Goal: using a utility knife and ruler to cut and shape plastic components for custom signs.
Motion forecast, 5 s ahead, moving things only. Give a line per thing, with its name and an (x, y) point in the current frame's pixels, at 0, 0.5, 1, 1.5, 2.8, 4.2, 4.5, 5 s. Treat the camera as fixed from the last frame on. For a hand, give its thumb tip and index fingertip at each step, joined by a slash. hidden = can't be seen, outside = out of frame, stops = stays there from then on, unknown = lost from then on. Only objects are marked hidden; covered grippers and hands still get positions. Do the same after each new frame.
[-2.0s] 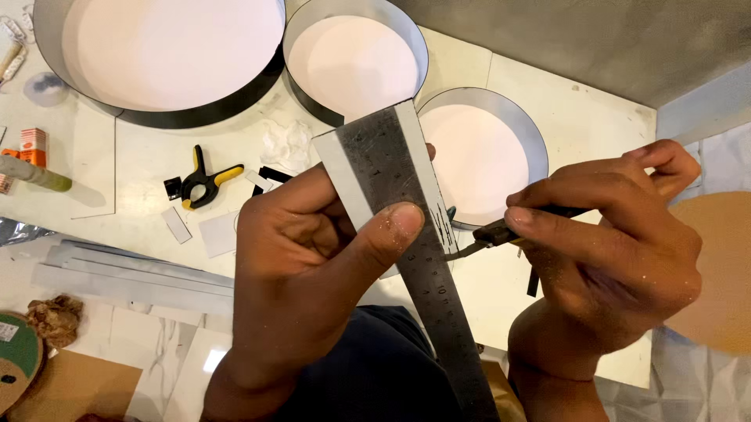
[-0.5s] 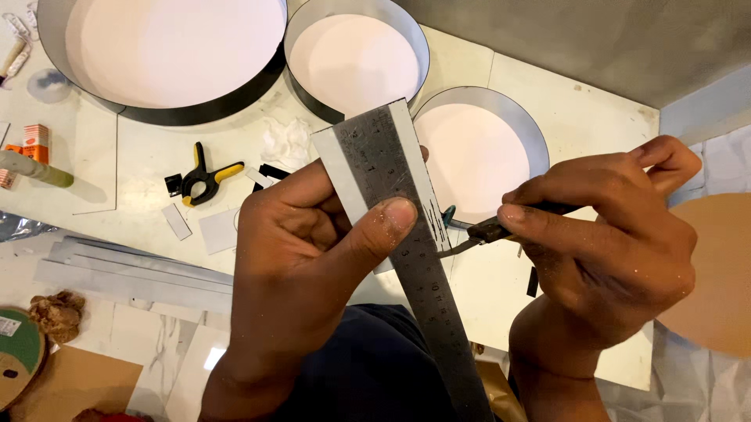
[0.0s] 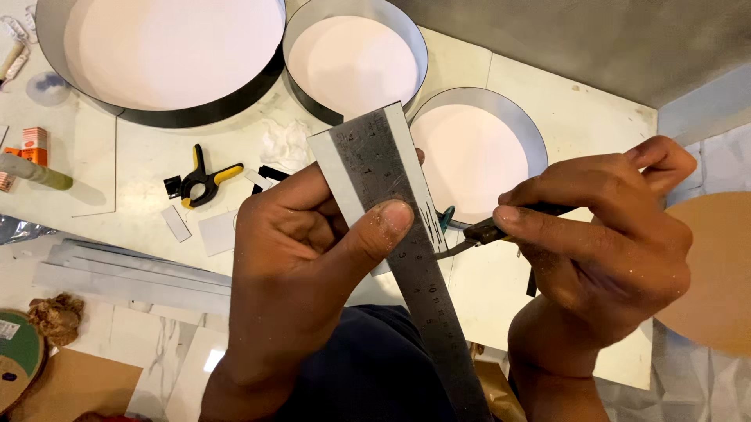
steel ruler: (413, 263) (408, 265) (354, 274) (329, 223) (344, 223) (313, 191) (314, 221) (298, 232)
black and yellow utility knife: (502, 224) (497, 225) (582, 143) (481, 236) (357, 246) (325, 193) (335, 240) (316, 256)
small white plastic piece with black marks: (378, 188) (374, 191) (311, 201) (279, 155) (277, 230) (291, 235) (291, 231) (290, 218)
left hand: (403, 207)/(410, 182) (398, 210)/(407, 184) (338, 228)/(353, 181) (299, 170)/(313, 154) (284, 235)/(277, 253) (288, 247)/(278, 234) (284, 237)/(281, 228) (286, 229)/(280, 216)
right hand: (522, 198)/(500, 220) (519, 197)/(494, 219) (598, 134)/(566, 154) (478, 258)/(452, 229) (345, 249)/(351, 261) (312, 192)/(315, 199) (323, 245)/(328, 233) (316, 265)/(312, 238)

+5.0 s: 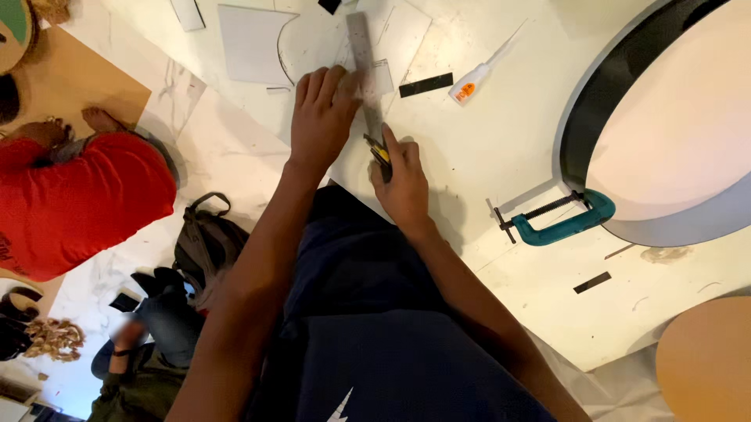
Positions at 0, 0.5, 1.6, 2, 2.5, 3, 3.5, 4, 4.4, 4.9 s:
left hand: (355, 93)/(354, 74) (317, 102)/(363, 71) (315, 99)/(356, 68) (319, 100)/(356, 68) (319, 101)/(355, 69) (319, 100)/(356, 68) (338, 99)/(358, 70) (331, 100)/(357, 69) (331, 98)/(357, 69) (364, 104)/(356, 70)

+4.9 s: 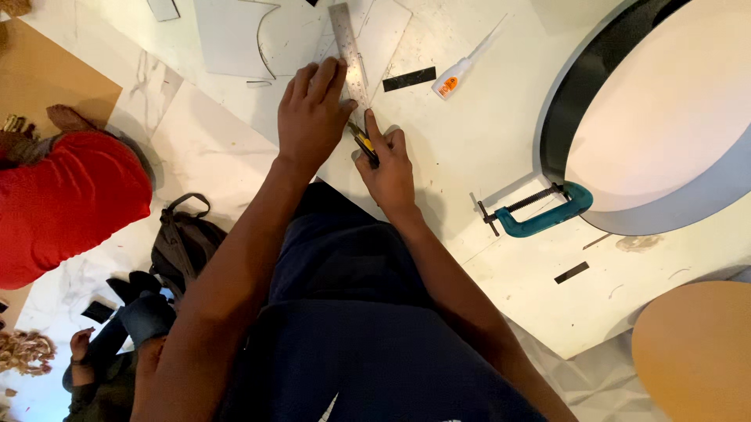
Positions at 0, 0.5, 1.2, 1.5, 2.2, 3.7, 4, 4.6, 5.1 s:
black and yellow utility knife: (364, 143) (364, 143) (385, 108) (378, 92) (366, 88) (367, 105) (373, 122) (364, 88) (363, 87)
right hand: (361, 154)/(370, 113) (360, 154)/(369, 111) (382, 119)/(385, 91) (379, 111)/(381, 84) (372, 114)/(374, 68) (370, 135)/(376, 92) (378, 152)/(382, 111) (371, 115)/(374, 72) (370, 113)/(372, 72)

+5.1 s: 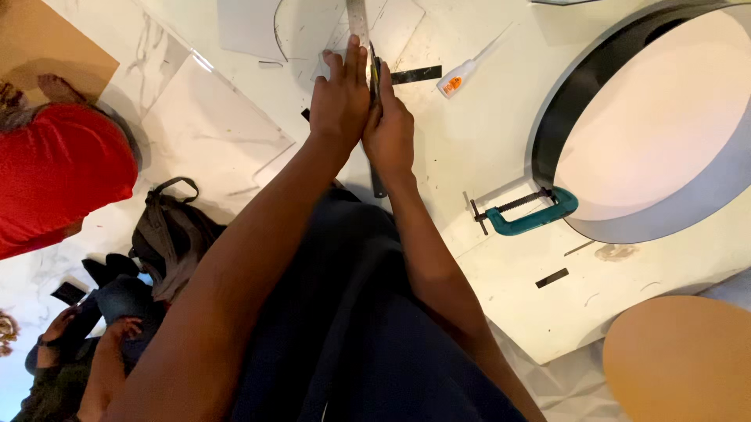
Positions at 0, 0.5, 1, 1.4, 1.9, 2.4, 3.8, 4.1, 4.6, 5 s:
black and yellow utility knife: (375, 77) (376, 81) (382, 112) (374, 81) (374, 76) stops
right hand: (380, 104)/(386, 64) (372, 109)/(386, 66) (386, 135)/(391, 97) (383, 111)/(387, 69) (377, 108)/(382, 64) (364, 110)/(384, 64) (382, 105)/(384, 61) (379, 104)/(384, 62) stops

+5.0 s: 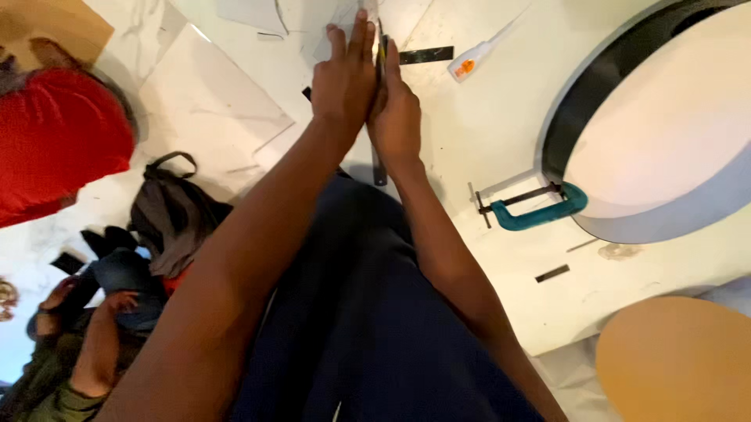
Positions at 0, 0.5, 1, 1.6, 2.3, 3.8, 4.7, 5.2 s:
steel ruler: (374, 75) (373, 74) (375, 79) (422, 83) (442, 94) stops
black and yellow utility knife: (383, 54) (389, 96) (397, 90) (429, 99) (425, 94) (353, 42) (356, 73) (364, 61)
small white plastic piece with black marks: hidden hidden hidden hidden (361, 41) (336, 30) (340, 36) (345, 32)
left hand: (367, 65)/(367, 21) (370, 75)/(369, 17) (355, 70)/(360, 24) (400, 76)/(421, 41) (350, 68)/(349, 42) (324, 47)/(331, 16) (334, 51)/(339, 25) (338, 47)/(332, 18)
right hand: (381, 89)/(395, 40) (390, 121)/(398, 80) (368, 123)/(410, 84) (403, 121)/(445, 89) (418, 115)/(430, 91) (362, 76)/(364, 29) (359, 121)/(364, 72) (369, 92)/(372, 43)

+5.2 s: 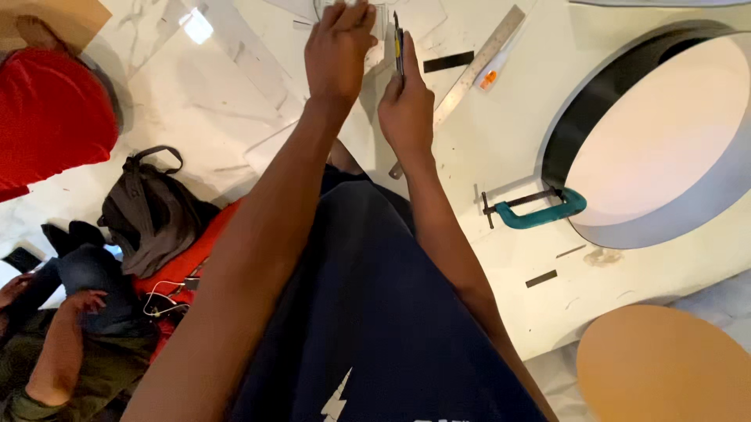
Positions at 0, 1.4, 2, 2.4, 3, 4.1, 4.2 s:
black and yellow utility knife: (399, 49) (384, 50) (394, 85) (397, 93) (385, 44) (392, 48) (391, 69)
left hand: (367, 38)/(368, 8) (363, 36)/(369, 24) (373, 43)/(378, 13) (372, 44)/(375, 18) (369, 48)/(371, 14) (367, 37)/(378, 8) (366, 33)/(370, 34)
right hand: (401, 80)/(409, 32) (384, 97)/(394, 47) (398, 124)/(399, 73) (397, 116)/(405, 78) (388, 71)/(395, 26) (392, 100)/(399, 46) (393, 107)/(401, 63)

